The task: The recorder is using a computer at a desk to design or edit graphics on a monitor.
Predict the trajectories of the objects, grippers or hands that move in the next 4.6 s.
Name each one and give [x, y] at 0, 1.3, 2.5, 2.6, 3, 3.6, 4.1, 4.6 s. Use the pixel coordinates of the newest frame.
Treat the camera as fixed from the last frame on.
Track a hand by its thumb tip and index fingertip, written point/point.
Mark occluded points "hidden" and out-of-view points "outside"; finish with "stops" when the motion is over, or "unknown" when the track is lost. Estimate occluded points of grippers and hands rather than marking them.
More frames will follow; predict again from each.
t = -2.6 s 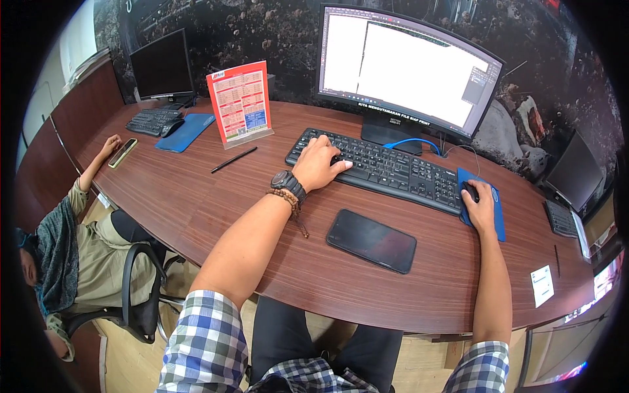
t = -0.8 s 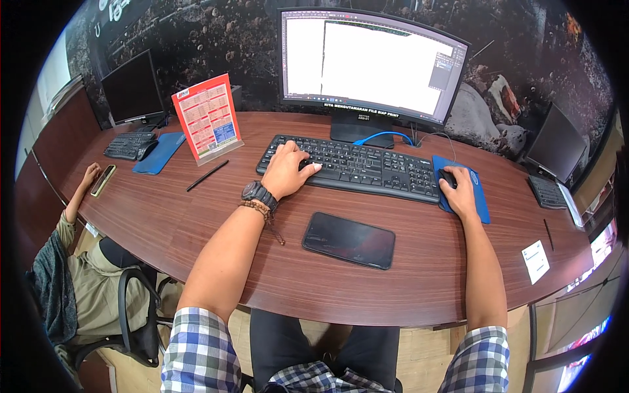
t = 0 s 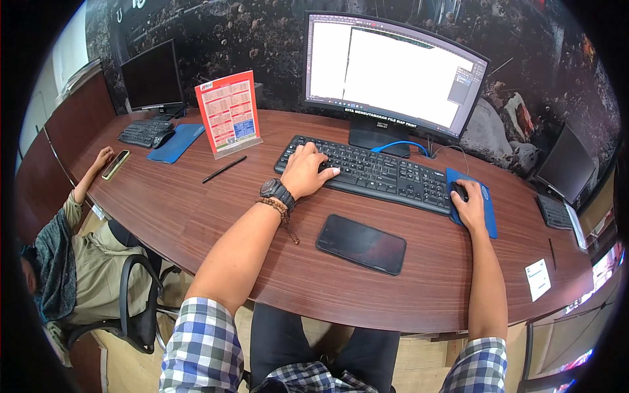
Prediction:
black smartphone: [361, 245] [361, 245] [361, 245] [361, 245] [364, 243] [357, 244] [343, 239] [343, 239]
left hand: [336, 171]/[324, 158] [329, 165]/[313, 150] [335, 170]/[320, 154] [334, 167]/[317, 151] [336, 167]/[316, 150] [346, 177]/[325, 146] [338, 170]/[325, 155] [331, 172]/[321, 162]
right hand: [455, 193]/[459, 182] [454, 192]/[459, 181] [407, 209]/[409, 193] [380, 223]/[381, 204] [359, 273]/[356, 222] [356, 266]/[350, 217] [334, 228]/[325, 206] [465, 269]/[514, 274]

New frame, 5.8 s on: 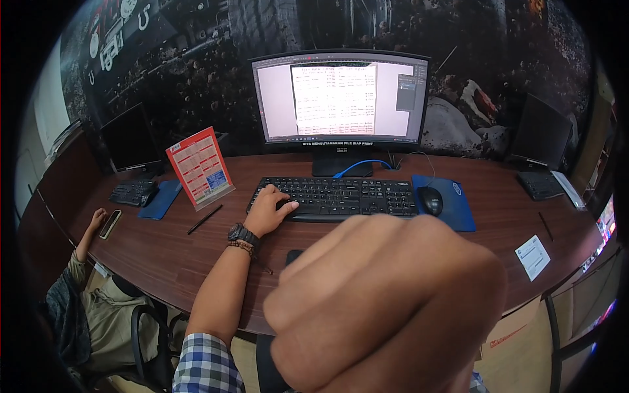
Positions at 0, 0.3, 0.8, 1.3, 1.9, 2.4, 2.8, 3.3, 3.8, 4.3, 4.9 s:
right hand: [542, 282]/[549, 300] [569, 259]/[573, 262] [555, 368]/[542, 375] outside outside/[450, 382] [569, 323]/[572, 308] outside/[301, 384] outside/[278, 361] outside/[278, 350] outside/[304, 337] outside/[245, 351]

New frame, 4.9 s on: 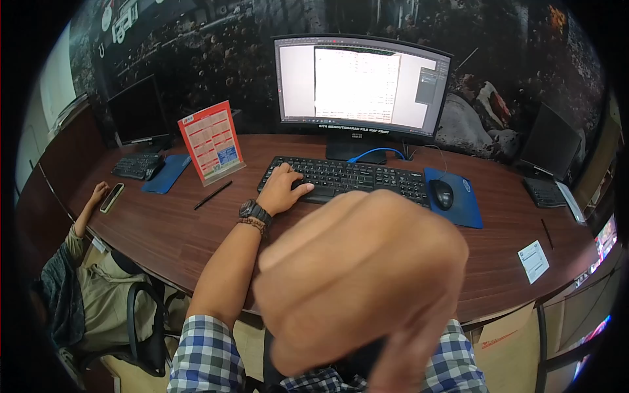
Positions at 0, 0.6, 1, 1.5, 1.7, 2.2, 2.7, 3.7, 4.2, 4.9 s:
black smartphone: [308, 248] [308, 248] [308, 248] [331, 255] [326, 265] stops
right hand: outside/[275, 333] [306, 355]/[292, 286] [352, 227]/[362, 231] [335, 286]/[323, 244] [331, 292]/[318, 250] [330, 295]/[316, 249] [334, 286]/[322, 243] [332, 190]/[332, 185] [334, 189]/[333, 184] [331, 184]/[334, 178]

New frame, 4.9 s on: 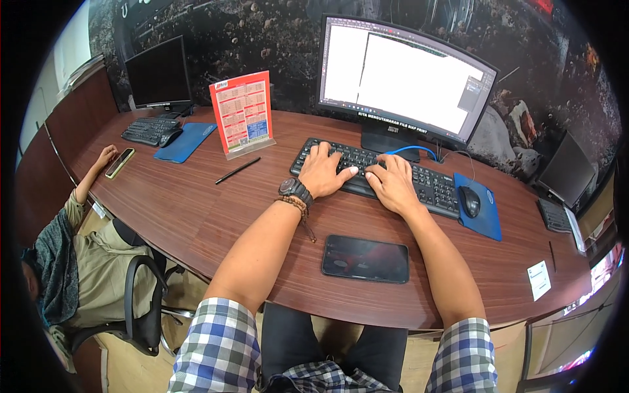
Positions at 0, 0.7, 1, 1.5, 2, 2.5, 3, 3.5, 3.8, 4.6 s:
left hand: [356, 170]/[340, 156] [351, 194]/[339, 156] [349, 196]/[339, 157] [353, 188]/[340, 160] [347, 182]/[333, 160] [343, 180]/[327, 158] [345, 181]/[339, 169] [345, 181]/[339, 168] [346, 181]/[336, 165] [343, 180]/[306, 157]
right hand: [370, 176]/[372, 170] [408, 202]/[411, 181] [406, 207]/[410, 182] [405, 207]/[411, 183] [403, 207]/[410, 187] [407, 188]/[415, 178] [464, 191]/[470, 185] [460, 195]/[465, 186] stops

